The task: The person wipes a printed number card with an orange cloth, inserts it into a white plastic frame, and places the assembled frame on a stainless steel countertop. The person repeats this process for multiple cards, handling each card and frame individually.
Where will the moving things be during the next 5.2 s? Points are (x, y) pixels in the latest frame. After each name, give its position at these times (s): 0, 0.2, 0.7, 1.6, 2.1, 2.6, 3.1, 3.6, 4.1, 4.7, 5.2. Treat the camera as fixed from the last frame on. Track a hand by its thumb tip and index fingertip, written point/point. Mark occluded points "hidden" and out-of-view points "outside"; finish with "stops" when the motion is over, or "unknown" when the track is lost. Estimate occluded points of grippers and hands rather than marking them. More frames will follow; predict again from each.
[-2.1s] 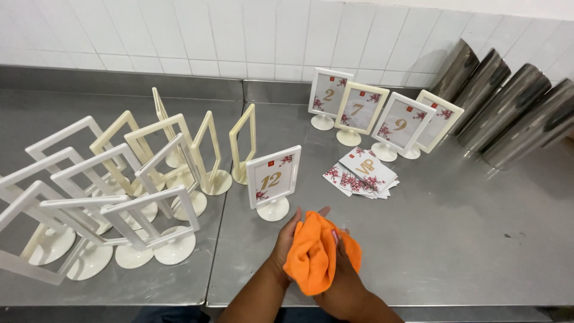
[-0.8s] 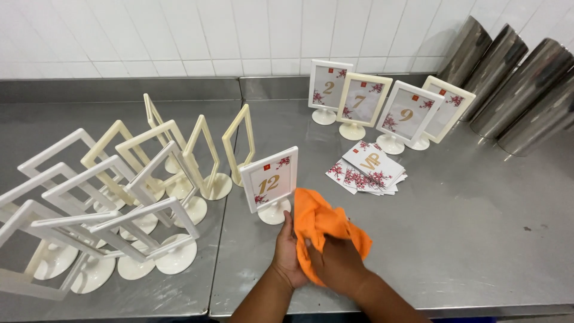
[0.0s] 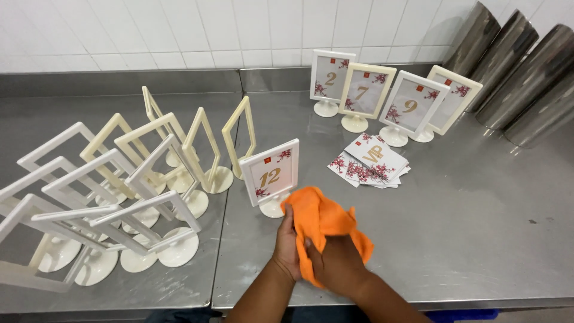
orange cloth: (321, 224) (329, 260) (318, 209) (324, 224) (321, 221) (328, 249) (328, 237) (322, 211) (326, 249) (326, 247) (316, 211)
left hand: (287, 201)/(328, 207) (286, 203)/(332, 204) (288, 200)/(329, 203) (288, 201)/(332, 207) (289, 199)/(326, 210) (284, 200)/(333, 205) (285, 201)/(334, 209) (286, 201)/(326, 206) (281, 203)/(330, 203) (282, 202)/(332, 208) (284, 203)/(310, 223)
right hand: (307, 238)/(306, 222) (310, 277)/(319, 238) (312, 213)/(312, 207) (306, 231)/(310, 206) (310, 226)/(306, 213) (318, 259)/(316, 232) (316, 247)/(314, 236) (315, 216)/(306, 209) (314, 261)/(313, 230) (322, 253)/(322, 216) (310, 217)/(302, 212)

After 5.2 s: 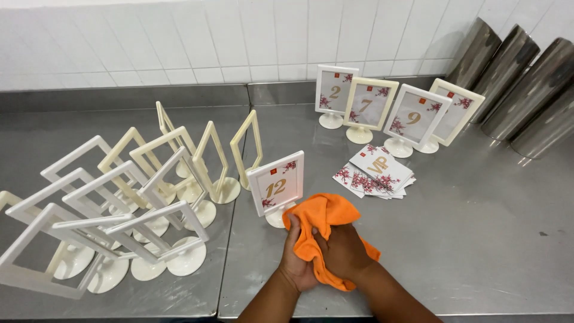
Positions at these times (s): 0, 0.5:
orange cloth: (321, 221) (325, 243)
left hand: (289, 213)/(315, 233) (291, 211)/(337, 219)
right hand: (314, 227)/(307, 222) (316, 266)/(311, 241)

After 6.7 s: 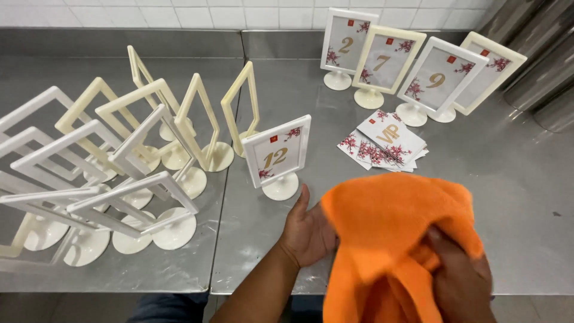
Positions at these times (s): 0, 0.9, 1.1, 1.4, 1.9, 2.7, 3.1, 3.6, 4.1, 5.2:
orange cloth: (399, 244) (334, 214) (345, 238) (344, 189) (334, 248) (364, 206) (364, 230) (360, 196) (353, 214) (373, 174)
clear plastic sheet: (318, 229) (316, 232) (315, 233) (314, 234) (324, 234) (339, 234) hidden hidden hidden (333, 203)
left hand: (301, 185)/(348, 190) (289, 188)/(339, 189) (301, 188)/(347, 199) (303, 188)/(346, 190) (286, 187)/(345, 194) (326, 205)/(347, 202) (302, 193)/(331, 187) (296, 183)/(323, 177) (289, 187)/(328, 180) (319, 208)/(328, 185)
right hand: (419, 218)/(411, 214) (319, 247)/(313, 213) (322, 270)/(330, 223) (324, 206)/(329, 178) (323, 281)/(355, 230) (356, 201)/(358, 210) (332, 265)/(328, 241) (311, 207)/(315, 175) (315, 232)/(308, 196) (363, 168)/(359, 163)

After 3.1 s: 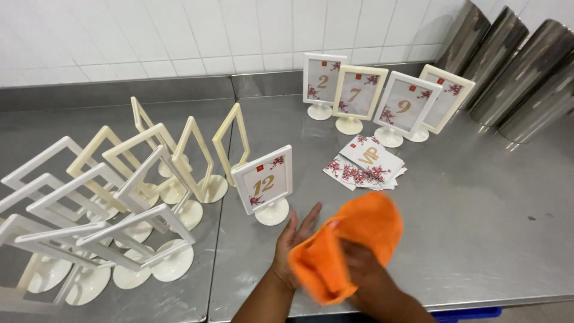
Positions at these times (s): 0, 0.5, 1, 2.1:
orange cloth: (352, 240) (347, 209) (340, 226) (353, 187)
left hand: (295, 211)/(323, 205) (289, 203)/(314, 195) (282, 207)/(318, 199) (312, 225)/(318, 202)
right hand: (329, 279)/(323, 255) (305, 225)/(307, 195) (311, 248)/(302, 214) (348, 184)/(345, 180)

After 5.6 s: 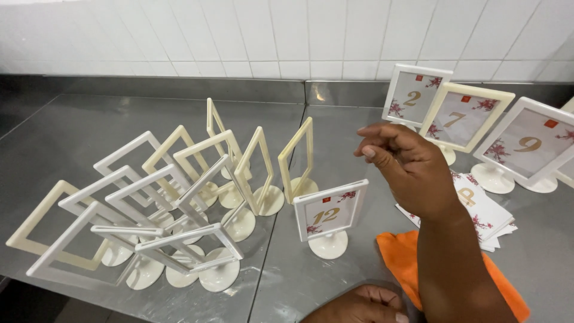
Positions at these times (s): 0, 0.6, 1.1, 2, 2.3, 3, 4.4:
white frame with number 12 card: (328, 213) (328, 213) (328, 213) (328, 213) (328, 213) (328, 213) (316, 210)
clear plastic sheet: (345, 166) (338, 168) (336, 172) (330, 212) (330, 212) (330, 212) hidden
right hand: (368, 150)/(362, 135) (363, 153)/(354, 139) (359, 161)/(351, 147) (352, 221)/(337, 149) (348, 212)/(333, 142) (345, 224)/(346, 135) (334, 214)/(308, 179)

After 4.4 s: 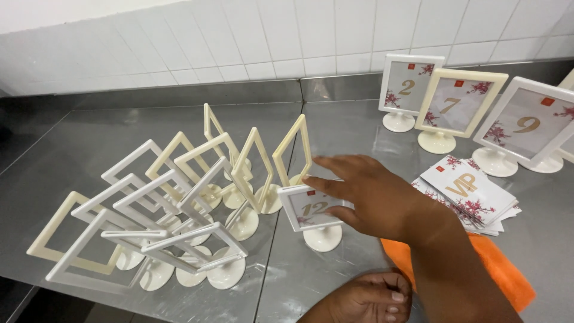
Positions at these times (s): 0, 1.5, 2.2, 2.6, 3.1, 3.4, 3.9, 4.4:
orange cloth: (489, 267) (445, 261) (368, 233) (369, 208) (368, 221) (371, 232) (371, 220) (374, 213)
white frame with number 12 card: (316, 207) (357, 236) (345, 225) (341, 229) (338, 224) (343, 228) (338, 226) (345, 236)
left hand: (402, 300)/(400, 297) (344, 263)/(351, 243) (334, 250)/(345, 228) (338, 250)/(348, 242) (337, 247)/(346, 240) (338, 249)/(347, 243) (338, 248)/(347, 238) (343, 255)/(346, 244)
right hand: (332, 210)/(303, 177) (419, 275)/(420, 245) (368, 256)/(372, 240) (370, 227)/(378, 203) (367, 230)/(371, 213) (371, 238)/(365, 233) (372, 233)/(378, 219) (378, 250)/(381, 212)

